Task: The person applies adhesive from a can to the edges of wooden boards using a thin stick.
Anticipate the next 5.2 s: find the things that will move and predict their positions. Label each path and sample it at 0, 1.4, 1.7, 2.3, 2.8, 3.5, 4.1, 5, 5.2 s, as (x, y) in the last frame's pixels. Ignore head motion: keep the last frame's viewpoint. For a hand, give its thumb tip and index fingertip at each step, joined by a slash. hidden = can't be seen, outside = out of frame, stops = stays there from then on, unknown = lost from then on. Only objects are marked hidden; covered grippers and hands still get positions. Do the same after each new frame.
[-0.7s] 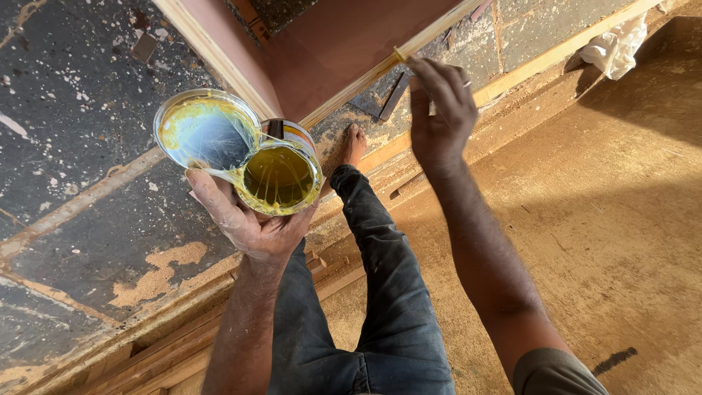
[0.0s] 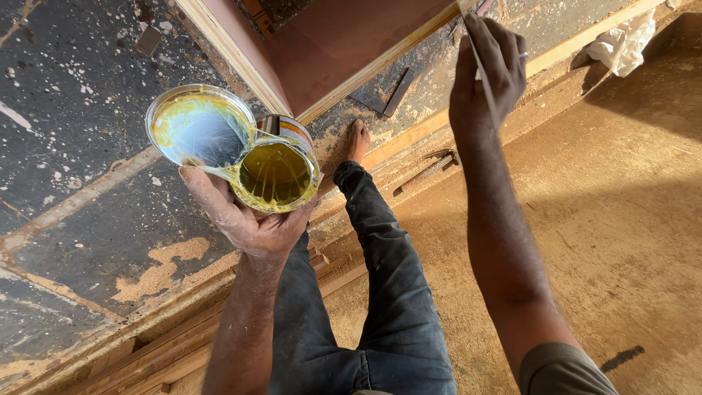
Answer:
open adhesive can with lid: (272, 168) (263, 173) (261, 174) (260, 173) (259, 172) (257, 177) (254, 176) (248, 178) (246, 177)
thin flat applicator stick: (483, 72) (441, 127) (412, 151) (386, 145) (443, 146) (436, 156) (420, 167) (360, 195) (353, 185)
left hand: (321, 186)/(184, 177) (317, 191)/(178, 186) (315, 188)/(177, 187) (313, 187)/(176, 194) (312, 184)/(177, 196) (312, 184)/(178, 200) (306, 183)/(174, 203) (301, 182)/(164, 197) (301, 181)/(165, 200)
right hand: (470, 35)/(471, 18) (414, 94)/(413, 81) (397, 109)/(395, 99) (375, 112)/(373, 93) (418, 103)/(418, 87) (395, 116)/(393, 104) (396, 118)/(399, 104) (336, 162)/(334, 148) (335, 147)/(331, 135)

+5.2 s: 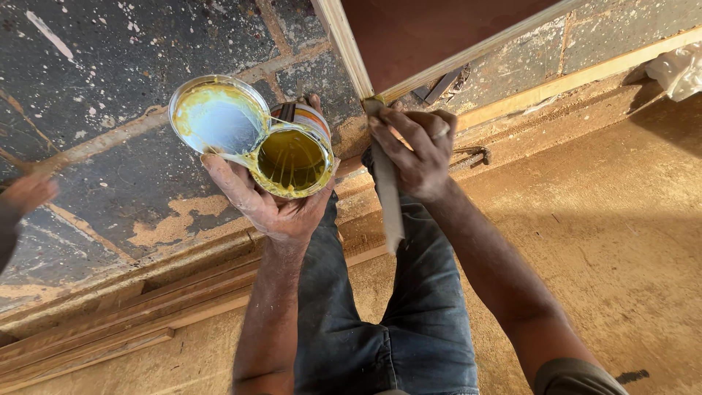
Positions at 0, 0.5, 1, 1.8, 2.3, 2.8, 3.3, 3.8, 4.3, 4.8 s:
open adhesive can with lid: (288, 155) (290, 160) (277, 158) (272, 159) (274, 155) (278, 159) (269, 162) stops
thin flat applicator stick: (385, 178) (377, 176) (362, 173) (370, 178) (377, 161) (401, 141) (449, 133) (450, 136) (511, 116) (396, 160)
left hand: (339, 167)/(207, 167) (338, 166)/(210, 171) (321, 162)/(197, 182) (320, 167)/(199, 185) (322, 165)/(202, 186) (322, 167)/(205, 182) (318, 172)/(249, 155) (315, 168)/(228, 176) (318, 177)/(222, 172) (315, 171)/(199, 176)
right hand: (373, 135)/(374, 123) (378, 125)/(388, 112) (371, 126)/(380, 111) (360, 131)/(367, 119) (362, 126)/(368, 112) (415, 95)/(426, 78) (440, 85)/(453, 71) (423, 89)/(441, 71) (470, 89)/(471, 79) (372, 127)/(372, 119)

